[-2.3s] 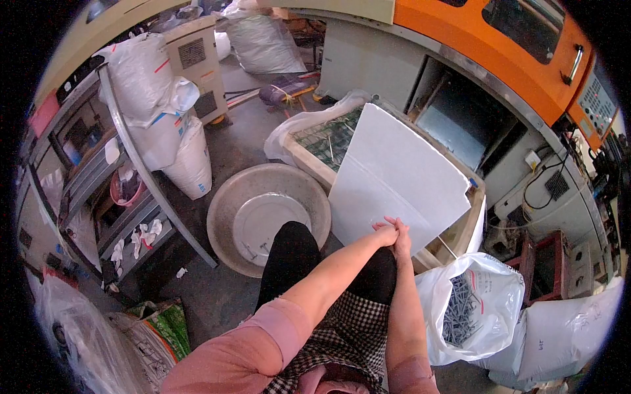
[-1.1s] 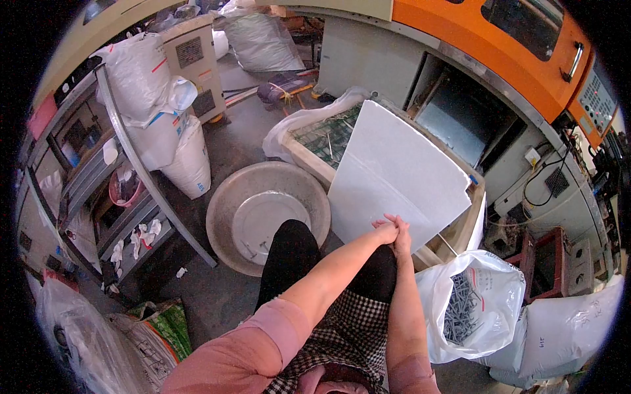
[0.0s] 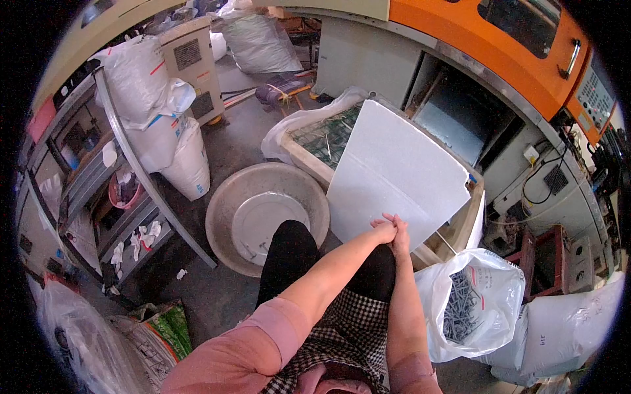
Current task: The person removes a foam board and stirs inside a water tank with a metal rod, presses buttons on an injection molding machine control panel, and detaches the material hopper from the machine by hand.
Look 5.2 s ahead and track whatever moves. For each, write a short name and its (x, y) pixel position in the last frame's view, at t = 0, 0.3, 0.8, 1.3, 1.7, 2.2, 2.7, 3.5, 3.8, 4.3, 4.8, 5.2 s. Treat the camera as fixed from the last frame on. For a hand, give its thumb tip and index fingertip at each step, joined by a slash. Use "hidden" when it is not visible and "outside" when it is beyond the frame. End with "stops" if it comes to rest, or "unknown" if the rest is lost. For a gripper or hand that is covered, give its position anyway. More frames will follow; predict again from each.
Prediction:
white foam board: (393, 174) (393, 174) (393, 174) (393, 174) (393, 174) (393, 174) (393, 174) (393, 174) (393, 174) (393, 174) (398, 185) (404, 189)
long metal rod: (443, 239) (443, 239) (443, 239) (443, 239) (443, 239) (443, 239) (443, 239) (443, 239) (443, 239) (443, 239) (431, 225) (422, 215)
left hand: (407, 226)/(400, 224) (400, 226)/(394, 223) (404, 227)/(399, 226) (405, 226)/(398, 225) (404, 226)/(397, 227) (398, 228)/(395, 226) (403, 225)/(395, 226) (404, 226)/(396, 224) (390, 233)/(391, 226) (384, 229)/(386, 220) (417, 205)/(412, 184) (453, 181)/(452, 148)

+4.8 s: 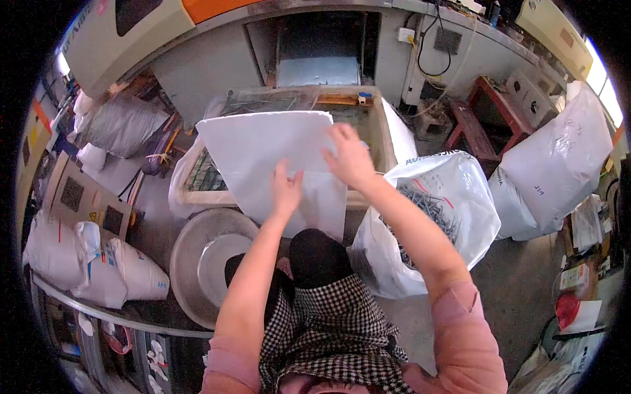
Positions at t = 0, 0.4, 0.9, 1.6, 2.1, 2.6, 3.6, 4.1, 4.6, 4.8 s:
white foam board: (279, 167) (282, 168) (267, 162) (262, 164) (265, 175) stops
long metal rod: (345, 170) (331, 167) (316, 163) (340, 127) (424, 120) (437, 129) (417, 140) (397, 133) (379, 132) (373, 132)
pale curved molded plastic part: (355, 150) (355, 150) (355, 150) (355, 150) (355, 150) (351, 151) (346, 146) (323, 146) (308, 145) (307, 146)
gray T-shaped plastic sprue: hidden (343, 139) (343, 139) (343, 139) (343, 139) (343, 139) (330, 140) (316, 141) hidden hidden
left hand: (302, 174)/(284, 160) (307, 133)/(279, 106) (319, 167)/(297, 165) (308, 167)/(295, 163) (306, 167)/(289, 163) (304, 174)/(290, 165) (305, 178)/(293, 166) stops
right hand: (322, 157)/(327, 124) (335, 136)/(335, 152) (382, 174)/(384, 171) (380, 127)/(376, 121) (484, 121)/(484, 119) (476, 133)/(477, 129) (444, 145)/(445, 142) (426, 135)/(428, 132) (398, 133)/(399, 130) (391, 135)/(392, 131)

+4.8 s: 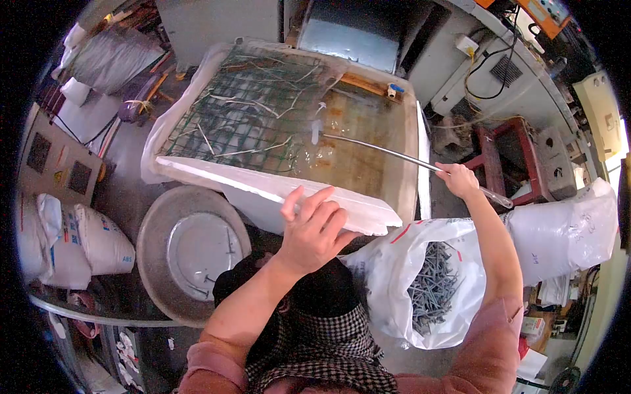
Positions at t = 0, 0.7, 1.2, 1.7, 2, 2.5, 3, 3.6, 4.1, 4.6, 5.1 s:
white foam board: (278, 200) (277, 192) (279, 186) (279, 191) (279, 196) (275, 194) (271, 193) stops
long metal rod: (420, 163) (391, 155) (371, 143) (425, 145) (470, 160) (437, 140) (433, 138) (430, 140) (428, 141) (479, 148) (439, 131)
left hand: (352, 233)/(344, 217) (356, 230)/(344, 212) (357, 224)/(345, 209) (352, 226)/(343, 210) (351, 231)/(345, 214) (343, 229)/(339, 214) (339, 229)/(337, 213) (339, 230)/(338, 216) (338, 230)/(336, 216) stops
right hand: (439, 173)/(439, 167) (406, 168)/(406, 165) (383, 158)/(384, 155) (456, 166)/(455, 159) (493, 179)/(493, 169) (454, 151)/(455, 144) (455, 151)/(455, 144) unknown

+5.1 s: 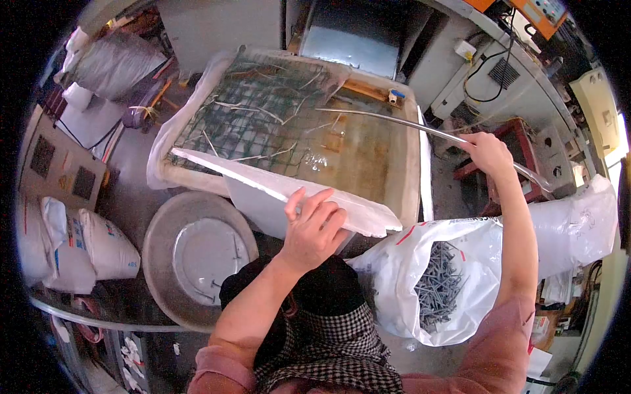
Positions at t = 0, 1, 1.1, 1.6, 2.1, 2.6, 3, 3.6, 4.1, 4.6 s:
white foam board: (282, 197) (287, 203) (289, 204) (289, 195) (279, 187) (283, 191) (280, 185) (279, 181) (292, 216) (293, 223)
long metal rod: (442, 134) (442, 147) (409, 148) (335, 163) (310, 155) stops
gray T-shaped plastic sprue: hidden hidden (314, 140) (314, 140) (314, 140) (314, 140) (313, 138) (371, 129) (459, 176) hidden
left hand: (344, 229)/(343, 216) (347, 235)/(347, 223) (347, 236)/(346, 224) (347, 236)/(342, 222) (331, 227)/(339, 224) (334, 230)/(340, 228) (335, 223)/(341, 219) (348, 214)/(346, 206) (359, 214)/(355, 204) (363, 218)/(356, 209)
right hand: (466, 144)/(465, 138) (483, 175)/(482, 175) (447, 173)/(448, 173) (391, 201)/(386, 198) (323, 165)/(321, 159) (348, 157)/(348, 157) (323, 158)/(321, 153) (378, 148)/(378, 145) (470, 201)/(466, 196) (488, 271)/(487, 269)

